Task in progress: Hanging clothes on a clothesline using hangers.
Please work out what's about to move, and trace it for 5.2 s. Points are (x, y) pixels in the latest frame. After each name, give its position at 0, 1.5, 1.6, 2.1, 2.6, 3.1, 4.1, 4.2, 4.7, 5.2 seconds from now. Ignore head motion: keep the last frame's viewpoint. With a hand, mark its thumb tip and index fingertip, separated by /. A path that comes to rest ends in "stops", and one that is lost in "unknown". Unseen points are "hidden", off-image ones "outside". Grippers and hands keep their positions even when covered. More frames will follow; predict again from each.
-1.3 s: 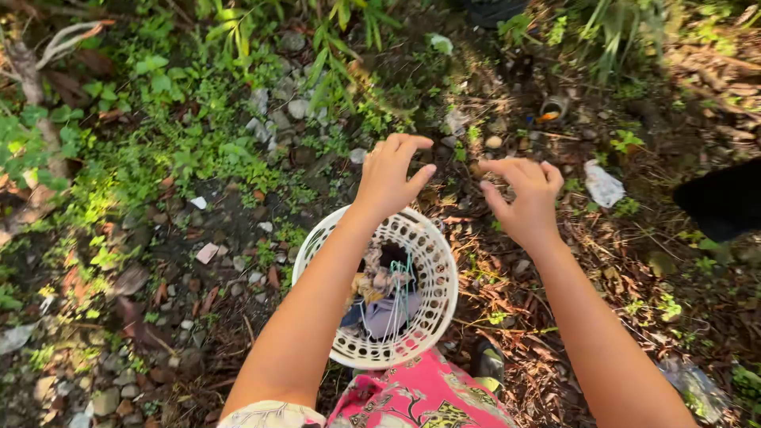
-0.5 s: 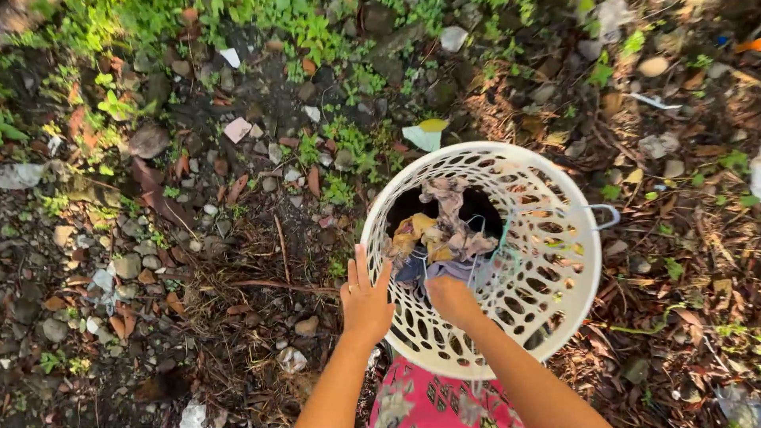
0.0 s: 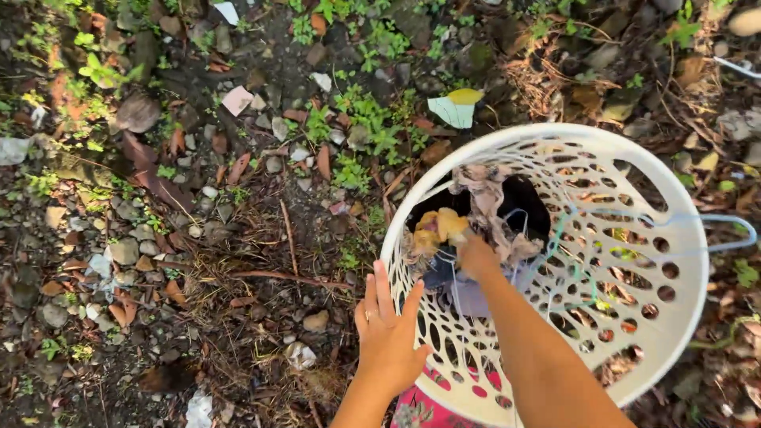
yellow tie-dye T-shirt: (438, 228) (376, 377) (385, 380) (468, 385) outside outside outside outside outside outside
beige tree-print shirt: (490, 209) (490, 209) (490, 209) (490, 209) (490, 209) (490, 209) (564, 329) (592, 354) outside outside
white wire hanger: hidden hidden hidden hidden hidden hidden hidden hidden (733, 408) outside
light blue wire hanger: (505, 244) (467, 278) (472, 285) (512, 278) (512, 314) (490, 366) outside outside hidden (461, 332)
left hand: (426, 347)/(419, 279) (359, 384)/(346, 339) (377, 388)/(366, 341) (499, 409)/(493, 357) outside outside outside outside outside outside/(416, 380)
right hand: (456, 249)/(463, 239) (612, 354)/(613, 342) (639, 383)/(637, 360) outside (652, 414)/(646, 385) (671, 412)/(666, 390) (656, 403)/(648, 370) (653, 397)/(646, 362) (727, 413)/(721, 387) outside

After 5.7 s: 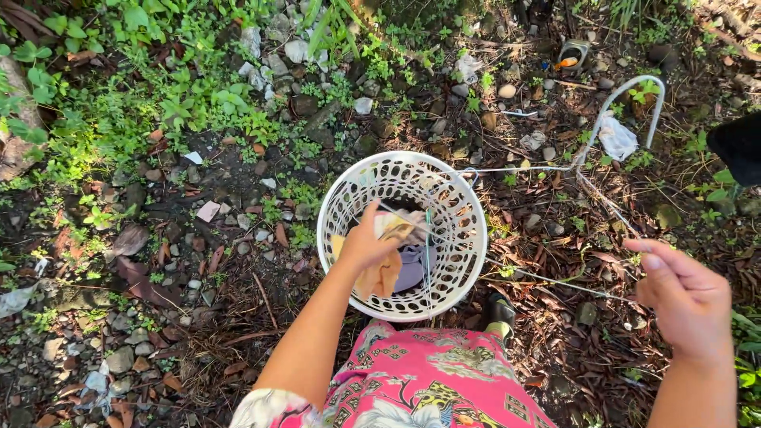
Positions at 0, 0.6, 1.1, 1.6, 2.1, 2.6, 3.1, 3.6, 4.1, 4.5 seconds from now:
yellow tie-dye T-shirt: (380, 254) (438, 227) (449, 249) (465, 221) (404, 218) (471, 204) (461, 205) (471, 200) (508, 203) (532, 221)
white wire hanger: (571, 208) (494, 154) (673, 171) (507, 145) (628, 153) (644, 178) (567, 150) (509, 155) (546, 180) (559, 193)
left hand: (397, 236)/(377, 205) (433, 203)/(435, 175) (431, 201)/(452, 195) (489, 182)/(492, 154) (442, 127)/(427, 126) (484, 121)/(474, 125) (479, 108)/(476, 111) (433, 93)/(433, 89) (447, 84)/(472, 120) (492, 133)/(474, 132)
right hand: (645, 257)/(632, 242) (541, 189)/(540, 191) (611, 173)/(608, 178) (506, 184)/(500, 184) (685, 167)/(668, 158) (741, 128)/(727, 125) (598, 157)/(594, 150) (542, 190)/(538, 184) (590, 205)/(576, 203) (614, 222)/(597, 217)

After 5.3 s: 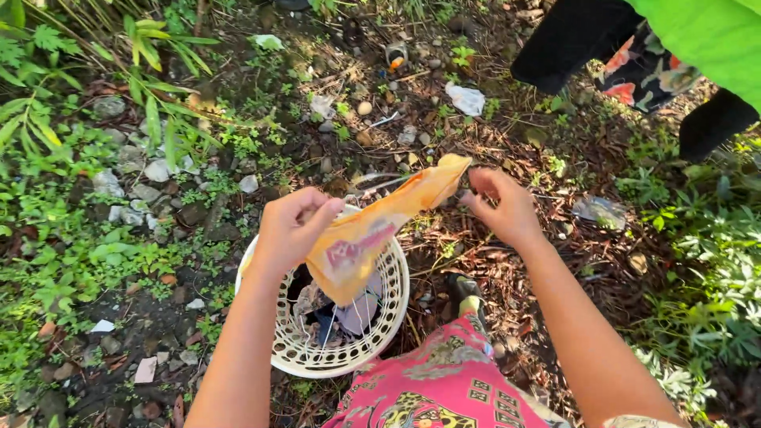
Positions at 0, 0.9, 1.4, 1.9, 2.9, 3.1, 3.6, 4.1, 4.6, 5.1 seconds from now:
yellow tie-dye T-shirt: (375, 232) (433, 160) outside outside hidden hidden hidden hidden hidden hidden
beige tree-print shirt: (313, 300) (313, 300) (313, 300) (313, 300) (313, 300) (313, 300) (326, 273) (282, 267) (312, 267) (355, 252)
white wire hanger: (386, 184) (467, 46) hidden hidden hidden hidden hidden hidden hidden hidden
light blue wire hanger: hidden hidden hidden hidden hidden (350, 317) (350, 317) (294, 307) (272, 316) (272, 316)
left hand: (336, 206)/(330, 213) (485, 114)/(479, 105) unknown
right hand: (462, 196)/(474, 174) (495, 170)/(497, 129) unknown

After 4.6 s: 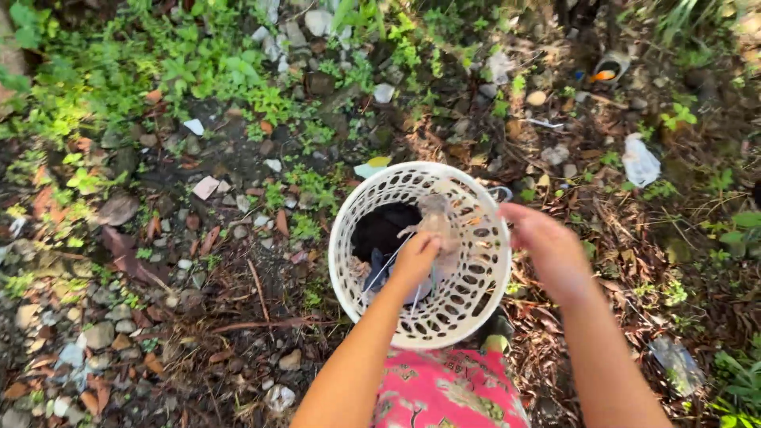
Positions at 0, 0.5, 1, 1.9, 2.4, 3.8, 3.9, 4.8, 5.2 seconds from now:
beige tree-print shirt: (436, 224) (479, 238) (461, 202) (471, 185) (536, 222) outside outside outside (718, 320)
light blue wire hanger: (392, 262) (392, 262) (411, 225) (377, 208) (385, 225) hidden hidden hidden hidden
left hand: (439, 243)/(440, 242) (463, 313)/(464, 296) (400, 265)/(388, 250) (376, 264)/(370, 230) (468, 229)/(467, 215) outside outside (720, 340)/(708, 338) (670, 311)/(673, 319)
right hand: (522, 222)/(502, 210) (502, 210)/(506, 224) (493, 203)/(487, 207) (508, 188)/(475, 183) (581, 228)/(570, 179) outside outside (753, 365)/(741, 357) (641, 330)/(639, 330)

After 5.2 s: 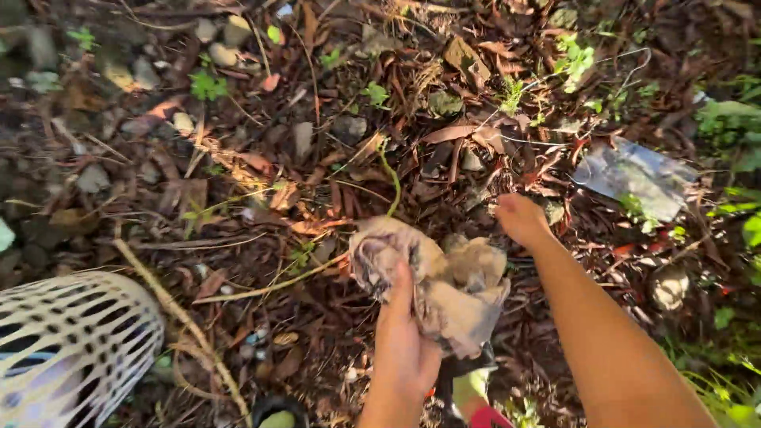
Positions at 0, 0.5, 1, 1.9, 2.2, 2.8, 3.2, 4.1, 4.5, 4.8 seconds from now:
beige tree-print shirt: (434, 283) (398, 259) (406, 377) hidden hidden hidden hidden hidden hidden hidden
silver wire hanger: (559, 107) (519, 125) (421, 207) hidden hidden hidden hidden hidden hidden hidden
left hand: (395, 271)/(427, 260) (370, 255)/(396, 241) (402, 378)/(373, 321) unknown
right hand: (494, 206)/(497, 200) (496, 177)/(494, 157) (527, 208)/(512, 167) unknown

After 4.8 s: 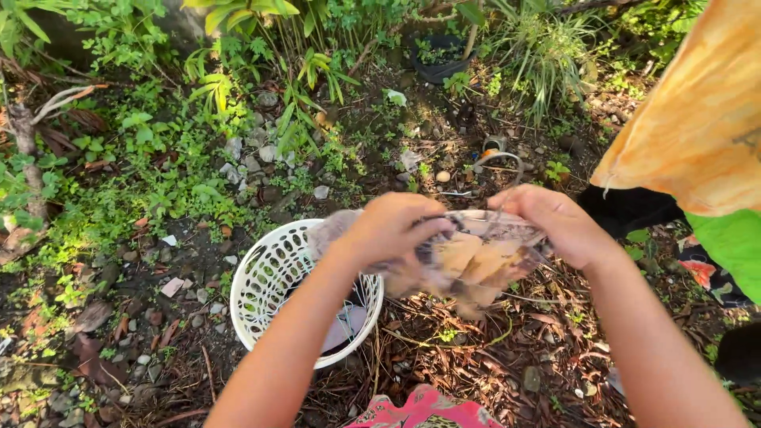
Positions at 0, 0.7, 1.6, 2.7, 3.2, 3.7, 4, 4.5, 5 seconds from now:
beige tree-print shirt: (458, 252) (423, 222) (425, 248) (423, 227) (465, 177) outside outside outside outside
silver wire hanger: (499, 196) (458, 152) (404, 162) (444, 144) (515, 51) hidden hidden hidden outside
left hand: (444, 229)/(445, 222) (414, 183)/(400, 183) (421, 162)/(426, 174) (458, 161)/(461, 169) (534, 63)/(541, 63) unknown
right hand: (508, 216)/(490, 213) (499, 241)/(515, 226) (536, 205)/(527, 190) (508, 204)/(521, 181) (589, 170)/(576, 143) outside unknown

